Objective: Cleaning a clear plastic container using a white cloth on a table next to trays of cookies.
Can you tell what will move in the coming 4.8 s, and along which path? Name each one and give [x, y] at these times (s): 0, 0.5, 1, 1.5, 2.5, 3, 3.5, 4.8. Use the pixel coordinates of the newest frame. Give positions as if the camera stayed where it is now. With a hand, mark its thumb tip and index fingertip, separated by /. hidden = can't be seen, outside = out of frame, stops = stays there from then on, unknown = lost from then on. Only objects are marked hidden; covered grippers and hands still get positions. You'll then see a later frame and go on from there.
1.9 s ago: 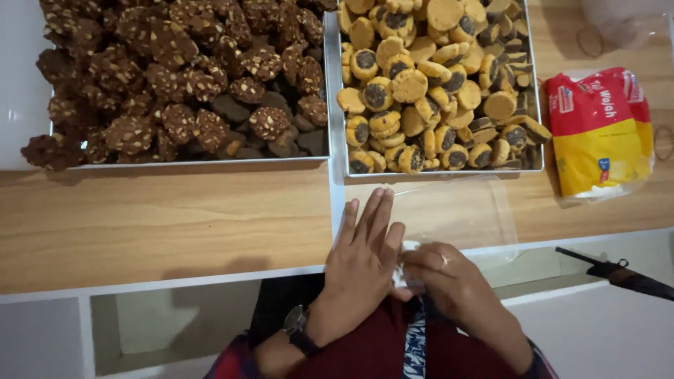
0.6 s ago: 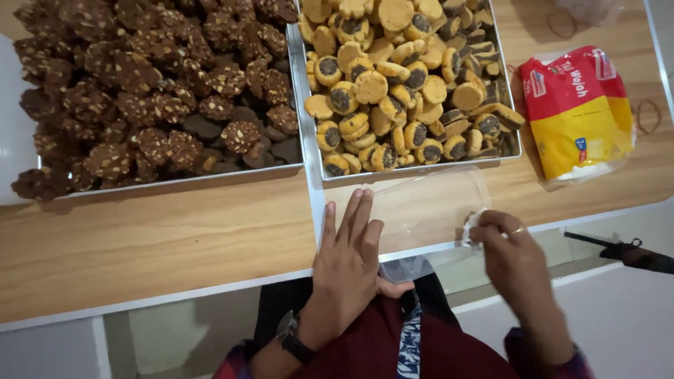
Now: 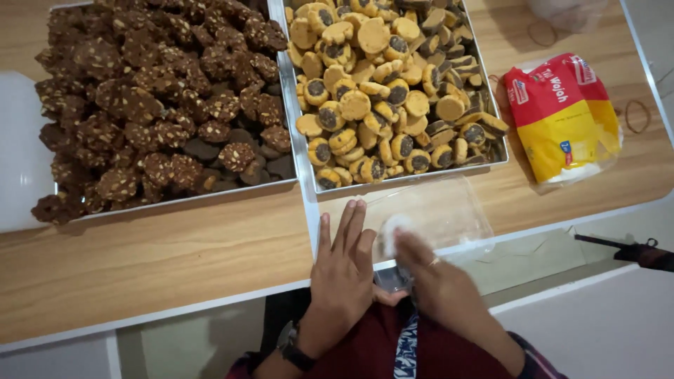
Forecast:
clear plastic container lid: [427, 228] [426, 226] [422, 230] [418, 231] [495, 210] [488, 211] [484, 212] [431, 248]
crumpled white cloth: [396, 234] [380, 231] [385, 231] [394, 255] [571, 265] [562, 263] [558, 263] [530, 192]
left hand: [409, 300]/[372, 233] [381, 272]/[372, 236] [383, 269]/[372, 238] [410, 305]/[370, 236] unknown
right hand: [422, 281]/[393, 248] [391, 276]/[379, 245] [411, 267]/[385, 247] [419, 278]/[400, 269] [533, 255]/[550, 250] [525, 249]/[539, 248] [523, 249]/[540, 250] [519, 193]/[507, 181]

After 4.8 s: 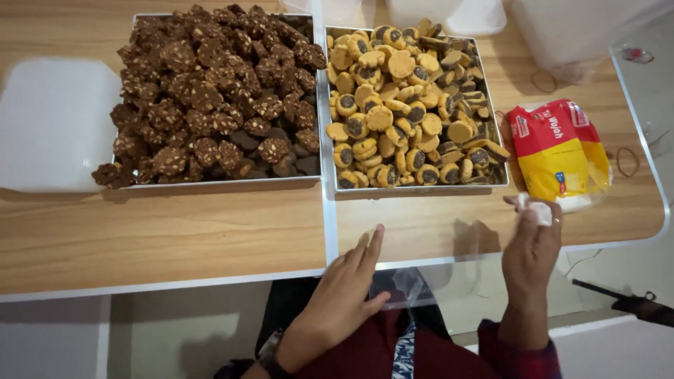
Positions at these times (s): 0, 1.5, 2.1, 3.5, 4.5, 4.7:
clear plastic container lid: [442, 253] [428, 246] [428, 245] [424, 242] [428, 240] [429, 240]
crumpled white cloth: [535, 211] [445, 249] [433, 260] [411, 295] [424, 289] [484, 252]
left hand: [389, 295]/[382, 226] [397, 293]/[393, 288] [396, 289]/[392, 283] [390, 280]/[386, 276] [392, 277]/[389, 274] [396, 283]/[388, 276]
right hand: [525, 210]/[515, 200] [450, 269]/[441, 241] [430, 283]/[420, 264] [419, 307]/[405, 292] [423, 311]/[418, 284] [483, 275]/[470, 264]

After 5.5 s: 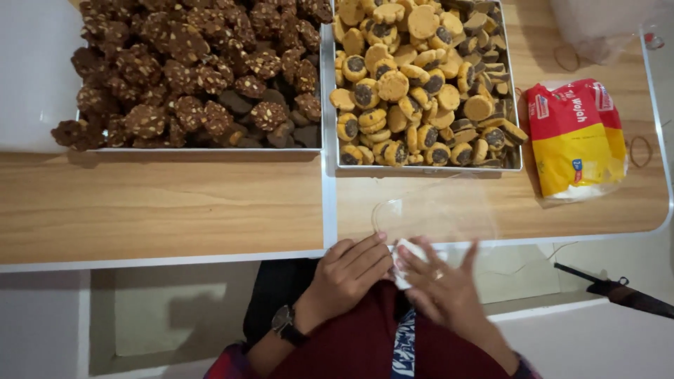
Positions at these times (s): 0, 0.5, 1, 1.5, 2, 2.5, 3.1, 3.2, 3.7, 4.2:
crumpled white cloth: [408, 262] [406, 248] [394, 220] [411, 232] [425, 273] [428, 274] [462, 250] [465, 245] [488, 232] [467, 199]
left hand: [391, 267]/[390, 260] [392, 266]/[393, 261] [393, 268]/[392, 262] [392, 261]/[398, 257] [391, 257]/[393, 256] [388, 255]/[392, 255] [392, 259]/[390, 256] [392, 258]/[391, 256] [393, 258]/[392, 258] [396, 264]/[395, 273]
right hand: [409, 284]/[403, 259] [410, 282]/[397, 248] [403, 250]/[384, 223] [416, 256]/[394, 234] [456, 277]/[411, 271] [456, 280]/[411, 274] [488, 264]/[443, 253] [493, 268]/[447, 249] [506, 248]/[475, 235] [466, 218]/[454, 198]

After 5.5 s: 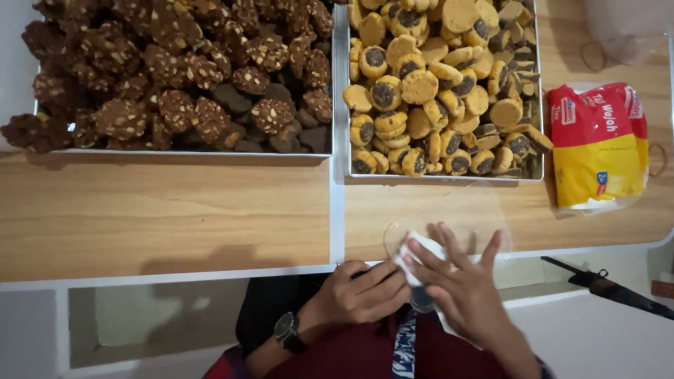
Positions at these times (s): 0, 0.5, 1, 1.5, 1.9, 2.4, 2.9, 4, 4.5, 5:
crumpled white cloth: [418, 256] [414, 260] [416, 257] [425, 256] [487, 231] [459, 217] [433, 227] [488, 249] [498, 240] [502, 229]
left hand: [403, 287]/[404, 291] [403, 289]/[404, 293] [401, 287]/[407, 289] [405, 290]/[404, 290] [413, 294]/[402, 294] [417, 299]/[405, 298] [413, 302]/[404, 299] [412, 296]/[407, 294] [417, 296]/[407, 290] [418, 296]/[410, 290]
right hand: [427, 286]/[407, 256] [423, 291]/[402, 264] [425, 287]/[408, 256] [430, 289]/[424, 254] [485, 258]/[472, 228] [458, 245]/[456, 206] [429, 248]/[432, 209] [483, 274]/[476, 246] [538, 254]/[517, 232] [503, 259]/[498, 215]

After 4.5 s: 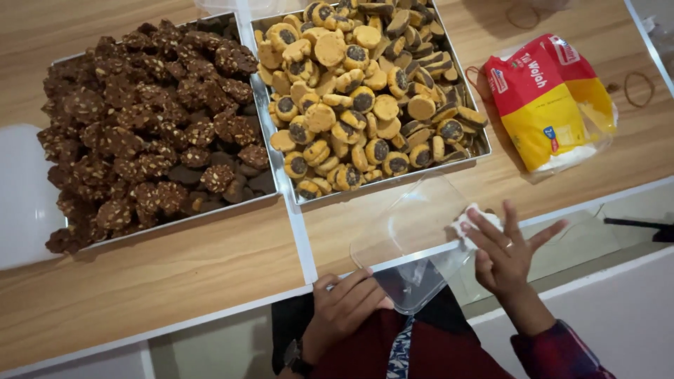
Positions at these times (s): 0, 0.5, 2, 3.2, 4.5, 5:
clear plastic container lid: [414, 244] [415, 245] [407, 253] [413, 237] [414, 289] [400, 247]
crumpled white cloth: [475, 225] [469, 214] [452, 216] [368, 257] [493, 240] [398, 268]
left hand: [391, 299]/[381, 296] [391, 300]/[383, 295] [383, 306]/[375, 300] [356, 278]/[351, 264] [337, 283]/[336, 274] [357, 280]/[335, 239]
right hand: [524, 228]/[484, 214] [476, 244]/[464, 202] [438, 266]/[437, 214] [387, 314]/[364, 254] [503, 241]/[483, 245] [390, 276]/[378, 272]

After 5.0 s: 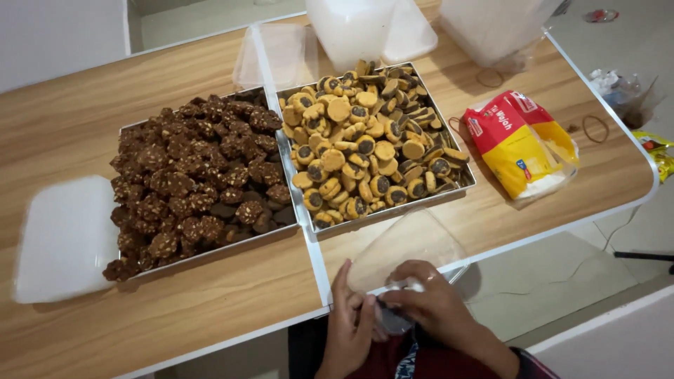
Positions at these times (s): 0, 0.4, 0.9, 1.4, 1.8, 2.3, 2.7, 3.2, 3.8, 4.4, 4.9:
crumpled white cloth: [405, 286] [440, 262] [422, 261] [399, 267] [390, 267] [411, 226] [406, 226] [366, 278] [406, 228] [406, 233] [386, 268]
left hand: [368, 297]/[348, 263] [363, 298]/[355, 274] [378, 315]/[366, 299] [377, 314]/[366, 301] [374, 313]/[367, 302] [382, 313]/[364, 300] [382, 311]/[363, 301] [379, 308]/[363, 299] [380, 308]/[363, 294] [375, 303]/[365, 298] [369, 297]/[364, 300]
right hand: [399, 295]/[388, 291] [432, 255]/[436, 248] [439, 263]/[430, 244] [411, 293]/[397, 272] [404, 284]/[391, 261] [409, 256]/[406, 235] [408, 250]/[401, 243] [381, 290]/[376, 282] [401, 242]/[413, 250] [416, 265]/[418, 254] [402, 275]/[412, 270]

